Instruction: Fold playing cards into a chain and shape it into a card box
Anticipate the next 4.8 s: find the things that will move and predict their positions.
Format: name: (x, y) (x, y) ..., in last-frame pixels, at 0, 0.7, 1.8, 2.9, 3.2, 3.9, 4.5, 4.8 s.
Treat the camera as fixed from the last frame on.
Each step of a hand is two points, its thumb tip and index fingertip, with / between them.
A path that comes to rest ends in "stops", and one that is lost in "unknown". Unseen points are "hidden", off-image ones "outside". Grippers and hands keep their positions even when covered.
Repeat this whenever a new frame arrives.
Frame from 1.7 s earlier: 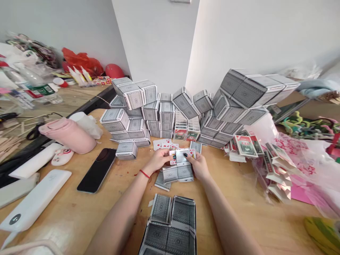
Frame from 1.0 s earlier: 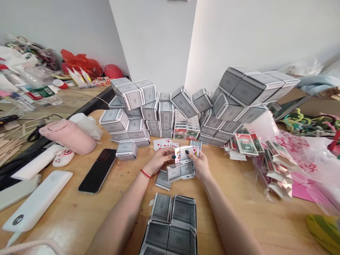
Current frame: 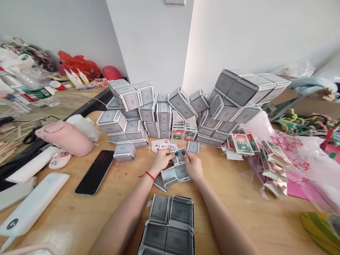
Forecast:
folded playing-card chain: (177, 169) (173, 161) (175, 153) (181, 150) stops
left hand: (179, 155)/(172, 159) (173, 156)/(173, 152) (172, 155)/(174, 147) (175, 162)/(172, 145) (175, 162)/(170, 144) (175, 162)/(170, 146) stops
right hand: (183, 154)/(180, 156) (181, 156)/(177, 151) (192, 153)/(189, 151) (186, 154)/(191, 144) (184, 156)/(183, 151) stops

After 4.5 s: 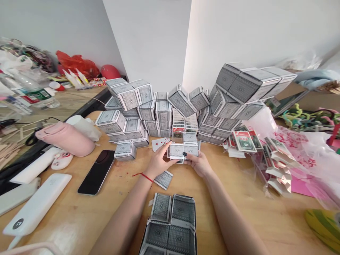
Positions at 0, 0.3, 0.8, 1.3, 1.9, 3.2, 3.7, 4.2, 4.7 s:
folded playing-card chain: (184, 149) (184, 148) (183, 148) (179, 153) (170, 161) (155, 148) (157, 151) (153, 170) (159, 165)
partly built playing-card box: (171, 226) (171, 226) (171, 226) (171, 226) (171, 226) (167, 199) (192, 160) stops
left hand: (176, 160)/(172, 142) (175, 159)/(173, 143) (175, 159)/(173, 144) (171, 151)/(168, 140) (168, 150)/(171, 145) (146, 142)/(152, 140) (146, 142)/(155, 139) unknown
right hand: (186, 155)/(185, 150) (185, 155)/(184, 149) (185, 155)/(184, 150) (181, 158)/(178, 154) (178, 162)/(171, 156) (185, 178)/(175, 178) (200, 144)/(200, 137) (175, 146)/(153, 156) (175, 145)/(154, 153)

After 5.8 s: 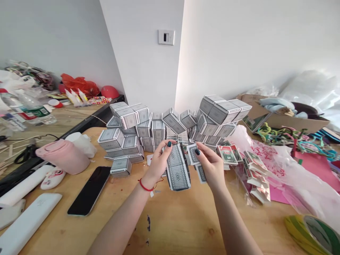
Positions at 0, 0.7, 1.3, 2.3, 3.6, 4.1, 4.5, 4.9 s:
folded playing-card chain: (196, 158) (189, 159) (186, 161) (186, 167) (184, 166) (184, 160) (184, 159) (181, 157)
partly built playing-card box: (177, 167) (176, 170) (174, 171) (174, 171) (175, 171) (170, 165) stops
left hand: (172, 146)/(176, 144) (173, 148)/(176, 149) (172, 148)/(172, 153) (173, 147)/(173, 152) (173, 149)/(175, 150) (166, 149)/(169, 147) (164, 149)/(167, 147) (164, 152)/(167, 148)
right hand: (197, 152)/(196, 144) (192, 156)/(192, 148) (189, 157)/(188, 150) (186, 156)/(185, 149) (187, 160)/(186, 146) (180, 168)/(181, 154) (180, 166)/(182, 154) (180, 168)/(178, 155)

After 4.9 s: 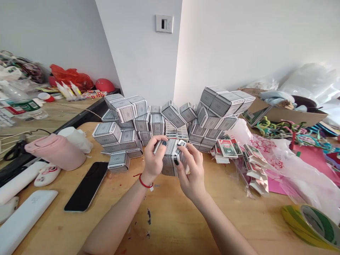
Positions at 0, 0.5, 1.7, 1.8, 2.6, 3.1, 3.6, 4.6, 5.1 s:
folded playing-card chain: (182, 151) (179, 156) (179, 160) (178, 160) (176, 157) (177, 153) (191, 141) (190, 149) (188, 147)
partly built playing-card box: (169, 157) (168, 157) (171, 164) (170, 164) (169, 164) (167, 156) (178, 146) (168, 145) (167, 144)
left hand: (163, 146)/(167, 142) (163, 146)/(167, 142) (165, 142)/(169, 143) (164, 141)/(167, 141) (163, 142)/(166, 142) (161, 144)/(164, 139) (169, 139)/(178, 135) (177, 151)/(177, 137) (176, 151)/(177, 142)
right hand: (180, 162)/(178, 148) (178, 164)/(179, 147) (179, 158)/(179, 143) (179, 159)/(178, 144) (178, 161)/(174, 146) (176, 165)/(176, 145) (190, 159)/(186, 144) (186, 155)/(181, 149) (187, 155)/(178, 150)

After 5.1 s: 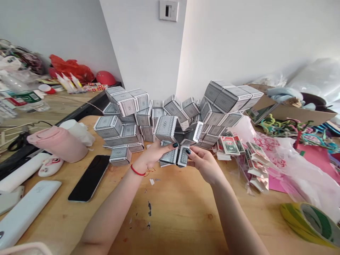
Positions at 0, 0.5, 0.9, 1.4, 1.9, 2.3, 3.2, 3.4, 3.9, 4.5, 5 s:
folded playing-card chain: (190, 143) (191, 140) (192, 140) (185, 136) (186, 135) (182, 134) (183, 134) (183, 134) (187, 136) (194, 144) (193, 143)
partly built playing-card box: (169, 140) (171, 140) (173, 141) (167, 137) (166, 137) (165, 136) (164, 135) (164, 135) (169, 138) (176, 142) (174, 142)
left hand: (177, 146)/(178, 138) (180, 144)/(183, 139) (183, 147)/(183, 139) (177, 141)/(180, 137) (176, 140)/(180, 137) (175, 141)/(179, 138) (175, 140)/(178, 134) (175, 140)/(178, 135) (176, 144)/(176, 135) (180, 150)/(167, 127) (180, 149)/(170, 129)
right hand: (189, 151)/(180, 146) (193, 149)/(190, 138) (196, 149)/(195, 139) (185, 164)/(180, 147) (185, 160)/(181, 146) (181, 162)/(177, 148) (183, 161)/(178, 145) (183, 161)/(178, 144) (184, 162)/(180, 144) (186, 163)/(182, 148) (188, 165)/(183, 150)

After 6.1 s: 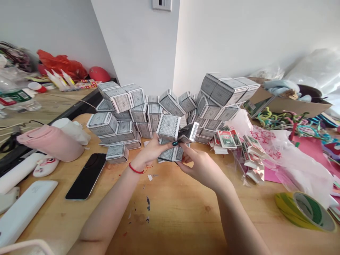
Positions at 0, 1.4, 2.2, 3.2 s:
folded playing-card chain: (186, 137) (176, 134) (182, 139) (181, 148)
partly built playing-card box: (169, 137) (164, 136) (170, 140) (167, 157)
left hand: (175, 144)/(171, 130) (171, 136)/(175, 138) (179, 149)/(179, 138) (168, 138)/(168, 133)
right hand: (181, 163)/(177, 146) (179, 153)/(181, 139) (183, 151)/(191, 130) (188, 149)/(184, 142)

